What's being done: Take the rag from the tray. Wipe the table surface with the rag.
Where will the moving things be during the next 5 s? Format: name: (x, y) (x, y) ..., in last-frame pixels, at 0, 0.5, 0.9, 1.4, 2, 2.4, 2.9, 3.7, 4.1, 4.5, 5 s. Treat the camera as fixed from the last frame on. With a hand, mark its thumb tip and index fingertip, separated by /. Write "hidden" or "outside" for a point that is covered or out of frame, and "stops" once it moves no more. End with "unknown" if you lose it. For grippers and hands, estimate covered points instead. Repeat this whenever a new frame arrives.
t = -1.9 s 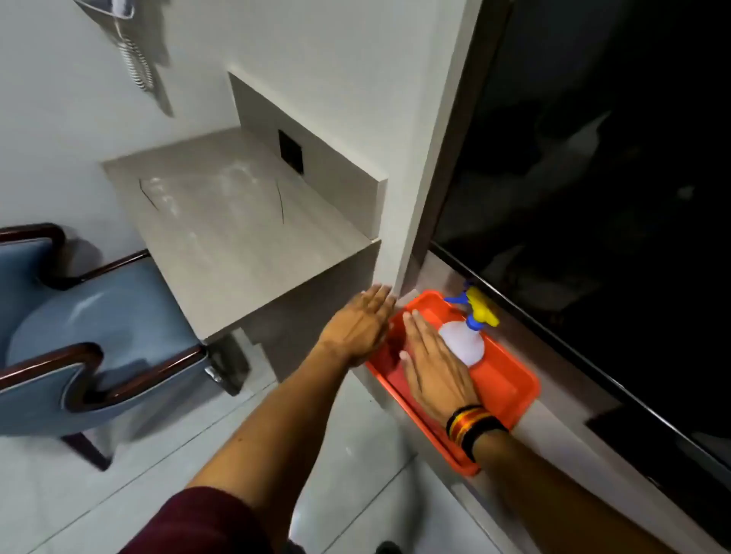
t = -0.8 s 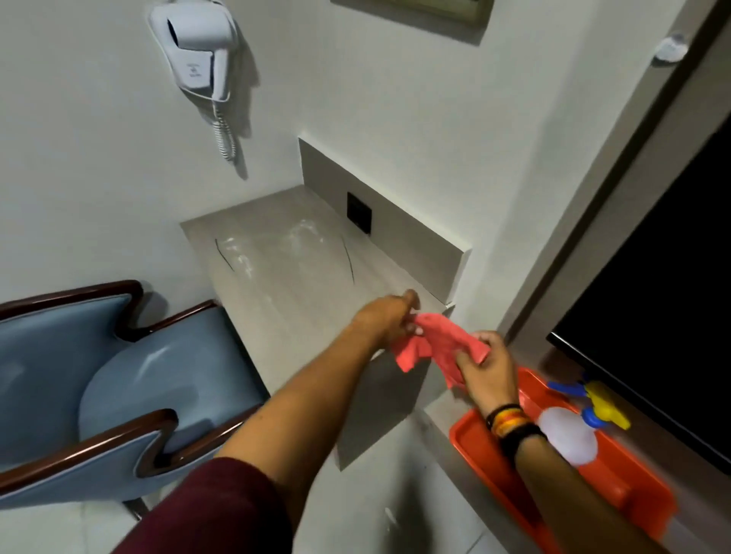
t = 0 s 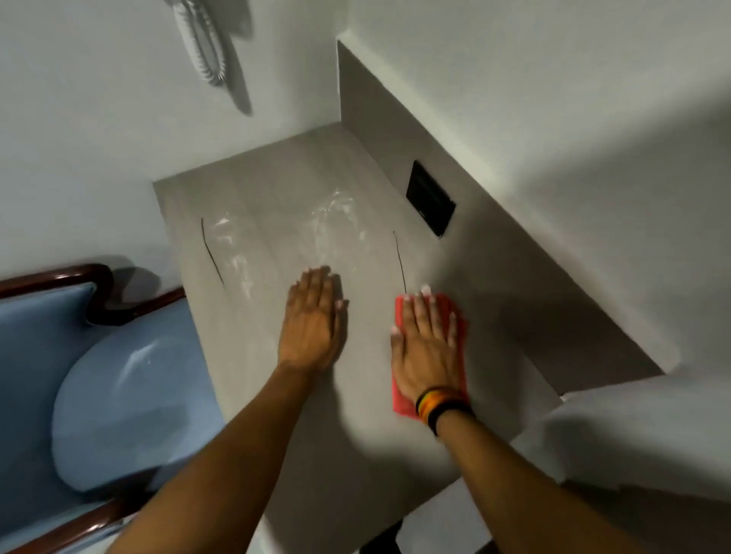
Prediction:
red rag: (428, 354) (426, 349) (415, 324) (399, 287) (400, 261) (386, 243) (352, 209) (310, 220) (313, 213) (250, 188) (231, 249)
left hand: (339, 301)/(327, 272) (324, 298)/(305, 275) (322, 298)/(304, 273) (323, 300)/(305, 274) (323, 298)/(304, 273) (322, 300)/(306, 275) (322, 300)/(306, 274) (323, 298)/(305, 271) (323, 206)/(309, 184) (252, 184)/(233, 169) (231, 218)/(193, 212)
right hand: (399, 331)/(411, 299) (402, 335)/(411, 300) (396, 306)/(405, 276) (378, 270)/(388, 243) (381, 247)/(386, 223) (365, 232)/(372, 208) (334, 201)/(335, 180) (325, 204)/(331, 185) (341, 210)/(350, 193) stops

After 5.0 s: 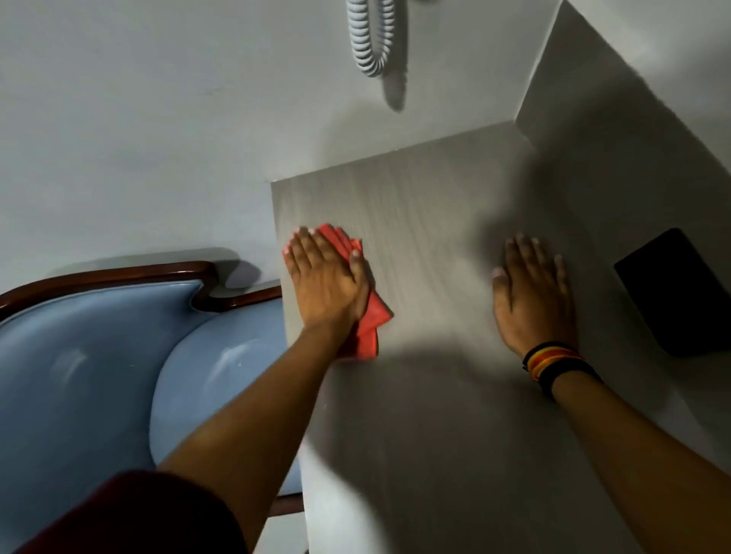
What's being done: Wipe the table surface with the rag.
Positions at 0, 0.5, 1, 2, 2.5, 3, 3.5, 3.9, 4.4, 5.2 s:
red rag: (346, 294) (338, 331) (340, 327) (336, 208) (360, 377) (434, 508) (452, 354) outside (321, 488) outside
left hand: (352, 253)/(309, 234) (355, 295)/(326, 259) (359, 293)/(330, 256) (349, 189)/(362, 169) (372, 352)/(354, 309) (450, 472)/(432, 413) (472, 335)/(454, 290) outside (328, 457)/(319, 406) outside/(391, 546)
right hand: (503, 272)/(516, 243) (501, 273)/(515, 245) (501, 275)/(515, 247) (496, 273)/(510, 246) (496, 275)/(511, 247) (503, 275)/(511, 249) (519, 281)/(512, 253) (520, 334)/(518, 304) (519, 426)/(524, 382) (509, 419)/(519, 375)

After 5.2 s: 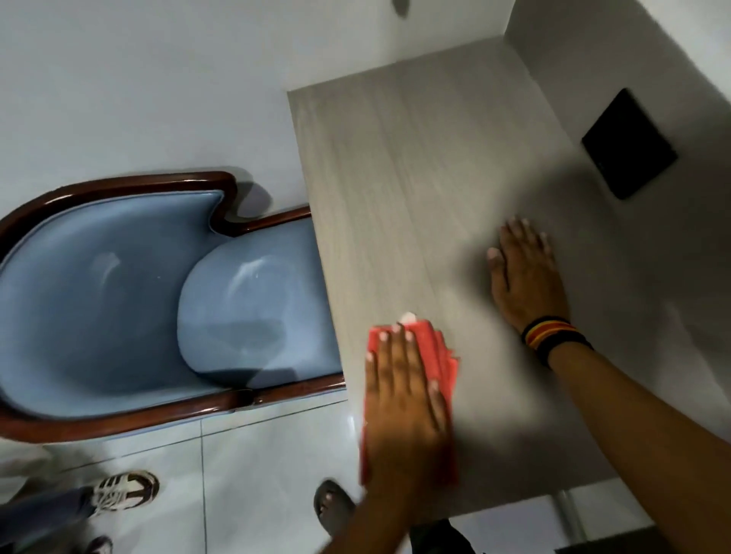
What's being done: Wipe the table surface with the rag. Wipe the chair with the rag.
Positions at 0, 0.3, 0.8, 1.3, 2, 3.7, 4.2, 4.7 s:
red rag: (412, 402) (427, 419) (305, 403) (209, 329) (235, 315) (218, 292) (240, 319) (264, 347)
left hand: (430, 385)/(407, 338) (423, 366)/(409, 323) (280, 354)/(286, 344) (181, 319)/(191, 309) (197, 295)/(193, 278) (231, 282)/(220, 267) unknown
right hand: (497, 252)/(505, 229) (473, 317)/(486, 291) (303, 432)/(310, 417) (225, 341)/(219, 330) (232, 327)/(235, 301) (270, 285)/(280, 262) (275, 288)/(279, 264) (284, 353)/(276, 328)

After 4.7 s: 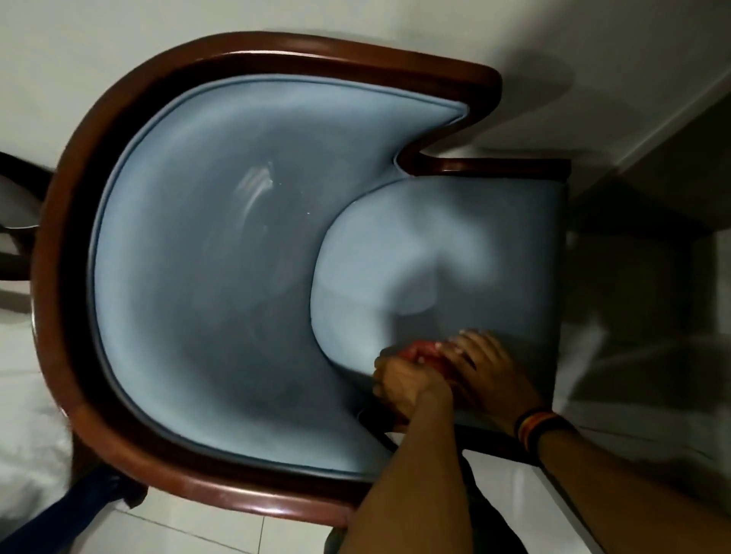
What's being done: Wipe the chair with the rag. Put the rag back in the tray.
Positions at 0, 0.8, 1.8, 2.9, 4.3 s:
red rag: (427, 366) (253, 407) (227, 204) (253, 406) hidden
left hand: (416, 363)/(395, 366) (174, 298)/(199, 283) (109, 301)/(89, 295) (233, 364)/(251, 338) unknown
right hand: (453, 385)/(449, 343) (256, 410)/(275, 361) (214, 203)/(254, 177) (262, 466)/(290, 449) unknown

